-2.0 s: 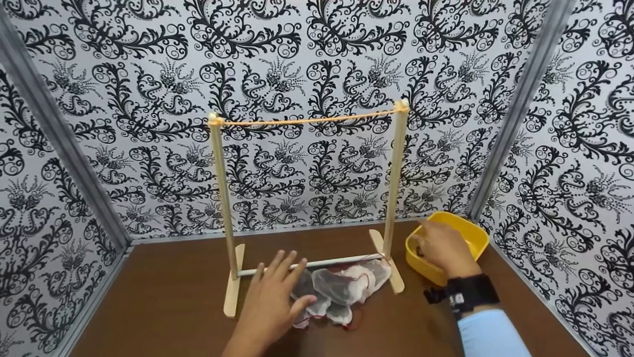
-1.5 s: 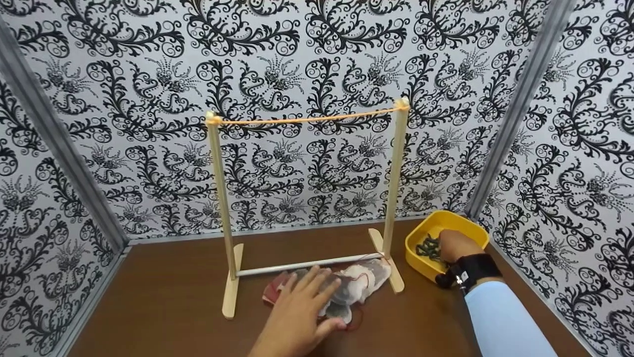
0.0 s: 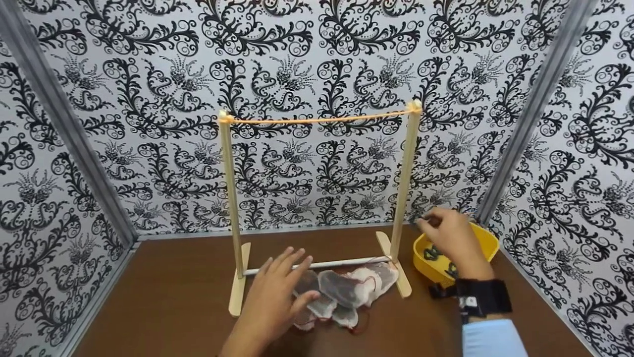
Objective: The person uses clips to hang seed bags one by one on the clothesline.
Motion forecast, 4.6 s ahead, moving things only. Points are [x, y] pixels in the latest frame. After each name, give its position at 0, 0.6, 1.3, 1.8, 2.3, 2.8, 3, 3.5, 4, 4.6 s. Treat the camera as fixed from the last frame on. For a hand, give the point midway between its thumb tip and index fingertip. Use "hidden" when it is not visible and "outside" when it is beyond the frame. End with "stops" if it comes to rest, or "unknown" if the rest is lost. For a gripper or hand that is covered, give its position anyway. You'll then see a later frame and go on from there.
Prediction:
mesh bag of dark seeds with red drawstring: [347, 289] [347, 289] [347, 289] [347, 289] [347, 289] [347, 289] [347, 290] [374, 265] [371, 213] [381, 155]
dark green clip: [428, 219] [363, 239] [306, 270] [306, 271] [306, 274] [295, 269] [295, 270] [294, 267] [310, 200] [342, 116]
left hand: [317, 277] [291, 263] [303, 276] [305, 276] [303, 278] [292, 277] [291, 279] [292, 272] [305, 203] [334, 112]
right hand: [419, 225] [355, 242] [318, 276] [317, 278] [317, 280] [371, 289] [371, 295] [362, 243] [369, 194] [379, 131]

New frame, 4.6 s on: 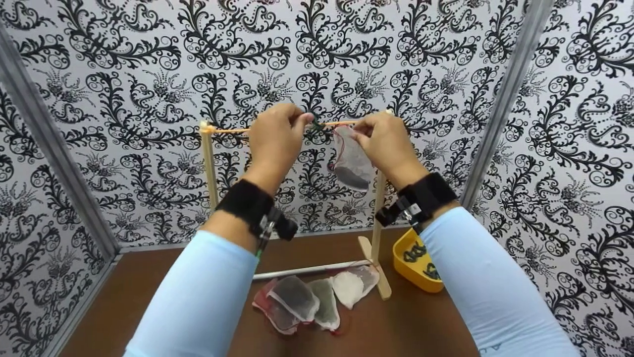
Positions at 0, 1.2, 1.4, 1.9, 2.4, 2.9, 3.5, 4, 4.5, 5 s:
mesh bag of dark seeds with red drawstring: [352, 161] [364, 159] [368, 157] [372, 158] [365, 173] [357, 180] stops
dark green clip: [317, 125] [349, 122] [351, 124] [352, 121] [353, 147] stops
left hand: [311, 122] [344, 121] [347, 123] [354, 124] [315, 167] [255, 256] [218, 308] [217, 320] stops
right hand: [354, 139] [369, 136] [371, 136] [373, 137] [372, 153] [373, 166] [405, 200] [413, 250] [419, 265] [421, 261]

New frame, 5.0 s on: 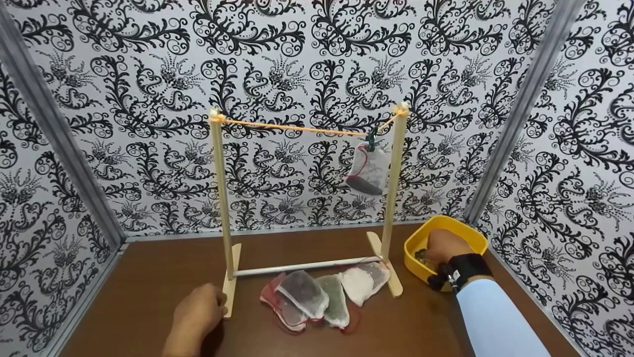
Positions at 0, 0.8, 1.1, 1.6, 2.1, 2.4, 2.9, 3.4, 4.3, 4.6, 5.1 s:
mesh bag of brown seeds with yellow spot: [303, 294] [303, 294] [303, 294] [303, 294] [303, 294] [303, 294] [303, 294] [303, 294] [303, 294] [298, 291] [309, 273]
dark green clip: [422, 256] [401, 223] [370, 232] [323, 254] [311, 260] [310, 252] [306, 263] [305, 270] [273, 265] [272, 264] [268, 257]
left hand: [227, 312] [236, 294] [264, 274] [303, 270] [311, 273] [309, 269] [300, 263] [301, 272] [272, 267] [271, 266] [265, 260]
right hand: [434, 260] [399, 222] [367, 228] [324, 251] [313, 256] [309, 258] [305, 268] [306, 275] [325, 304] [313, 297] [313, 258]

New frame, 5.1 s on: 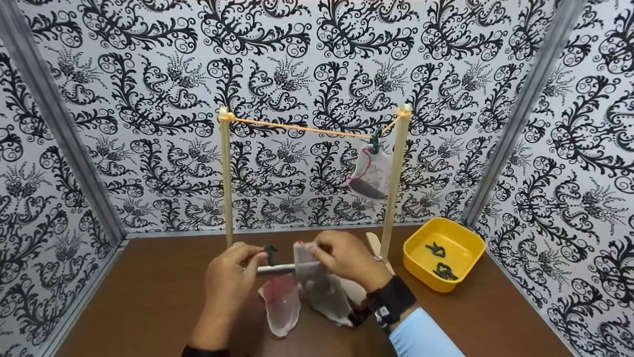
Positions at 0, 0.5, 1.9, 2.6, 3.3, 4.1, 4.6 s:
mesh bag of brown seeds with yellow spot: [311, 270] [321, 231] [332, 165] [327, 173] [320, 187] [314, 189] [314, 189]
dark green clip: [269, 255] [276, 241] [318, 137] [315, 133] [315, 159] stops
left hand: [267, 257] [272, 242] [316, 130] [318, 134] [271, 211] [233, 288] [234, 297]
right hand: [314, 256] [327, 218] [339, 146] [334, 154] [330, 170] [356, 209] [399, 219]

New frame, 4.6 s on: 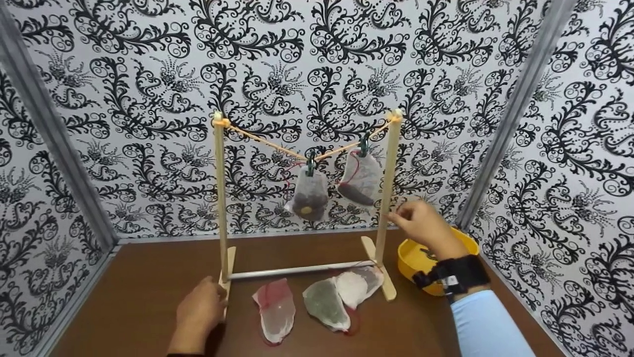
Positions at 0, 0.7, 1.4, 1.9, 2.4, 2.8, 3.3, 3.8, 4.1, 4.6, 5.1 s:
dark green clip: hidden hidden hidden hidden [423, 255] [421, 243] [395, 232] [404, 227] [351, 249] [311, 278] [305, 280]
left hand: [228, 303] [228, 302] [226, 301] [227, 301] [229, 303] [228, 304] [228, 305] [231, 303] [265, 286] [302, 280] [300, 284]
right hand: [393, 223] [422, 263] [434, 270] [433, 270] [432, 266] [425, 256] [399, 239] [397, 230] [350, 254] [319, 286] [323, 288]

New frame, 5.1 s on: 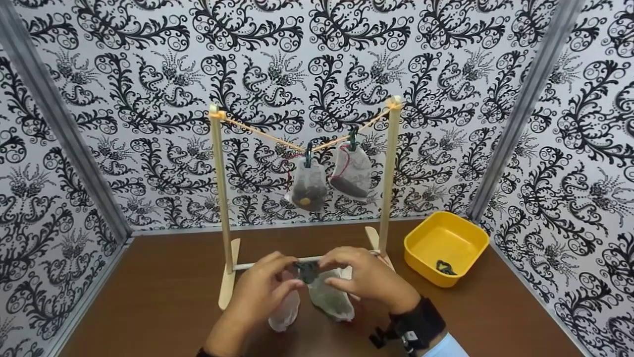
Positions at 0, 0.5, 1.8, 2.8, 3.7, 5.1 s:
mesh bag of green seeds: [331, 297] [331, 297] [319, 276] [293, 182] [291, 176] [283, 182]
dark green clip: [307, 271] [286, 269] [277, 266] [269, 138] [280, 144] [279, 155]
left hand: [302, 274] [283, 273] [268, 266] [260, 136] [276, 138] [240, 260]
right hand: [325, 278] [350, 303] [325, 263] [293, 161] [293, 148] [323, 163]

